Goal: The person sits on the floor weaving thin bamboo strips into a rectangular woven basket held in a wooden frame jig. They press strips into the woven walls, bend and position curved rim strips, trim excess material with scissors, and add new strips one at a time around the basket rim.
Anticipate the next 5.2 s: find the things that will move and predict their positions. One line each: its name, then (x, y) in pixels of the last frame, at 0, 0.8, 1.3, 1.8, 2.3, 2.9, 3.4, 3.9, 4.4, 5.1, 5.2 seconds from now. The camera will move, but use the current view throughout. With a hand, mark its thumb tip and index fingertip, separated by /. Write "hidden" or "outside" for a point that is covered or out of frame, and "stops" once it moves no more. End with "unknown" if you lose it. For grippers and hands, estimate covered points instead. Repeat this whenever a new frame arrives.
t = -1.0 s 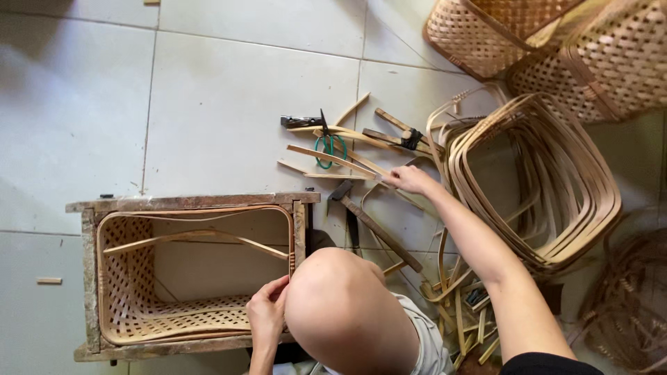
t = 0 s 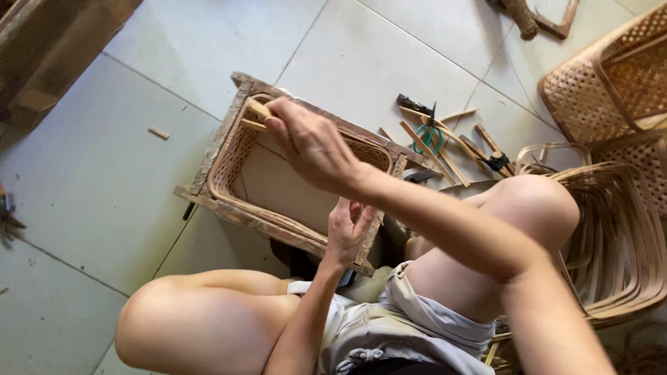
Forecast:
woven basket in wooden frame jig: (297, 175) (301, 169) (311, 166) (305, 165) (295, 118) (290, 136) (287, 164) (294, 157) (298, 156) stops
long pale bamboo strip: (267, 115) (271, 155) (271, 173) (286, 169) (315, 128) stops
short bamboo strip: (425, 151) (425, 151) (425, 151) (425, 151) (425, 151) (425, 151) (425, 151) (419, 151) (431, 145) (400, 109) (386, 107)
left hand: (367, 202)/(360, 181) (352, 195)/(348, 188) (342, 191)/(338, 185) (285, 173)/(282, 161) (115, 223)/(118, 205) (292, 205)/(298, 170) (315, 236)/(315, 201) (340, 207)/(337, 197) (343, 204)/(340, 193) (345, 216)/(346, 188) (341, 212)/(346, 189)
right hand: (270, 124)/(270, 120) (254, 142)/(265, 136) (258, 166)/(262, 154) (352, 258)/(344, 236) (360, 193)/(356, 183) (435, 162)/(434, 156) (446, 174)/(448, 172) (409, 167)/(410, 158) (416, 143)/(411, 138) (396, 86)/(386, 84) (380, 80)/(373, 81)

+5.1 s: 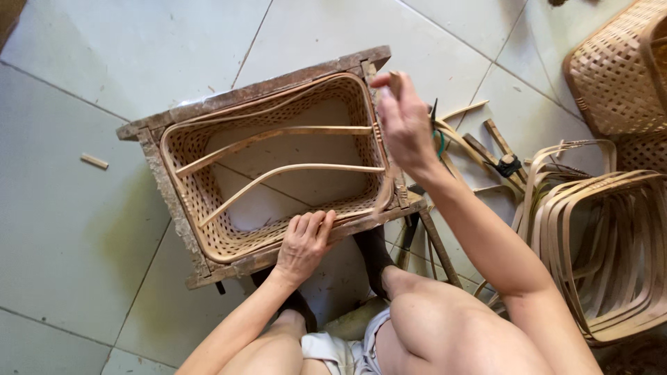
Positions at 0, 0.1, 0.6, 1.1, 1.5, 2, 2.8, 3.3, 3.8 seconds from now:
short bamboo strip: (392, 156) (372, 150) (357, 155) (354, 154) (355, 157) (353, 161) (346, 139) stops
short curved bamboo strip: (461, 110) (461, 110) (461, 110) (461, 110) (461, 110) (461, 110) (461, 110) (451, 112) (329, 148)
left hand: (332, 241)/(330, 211) (327, 236)/(331, 211) (340, 239)/(334, 213) (296, 100)/(297, 85) (293, 101)/(297, 89) (295, 98)/(292, 91) (315, 254)/(306, 225) (320, 250)/(310, 220) (322, 246)/(312, 223)
right hand: (387, 90)/(374, 87) (366, 81)/(357, 82) (339, 84)/(339, 97) (326, 92)/(333, 98) (325, 94)/(332, 99) (325, 105)/(329, 104) (412, 121)/(429, 101) (421, 117)/(433, 113) (351, 51)/(345, 50)

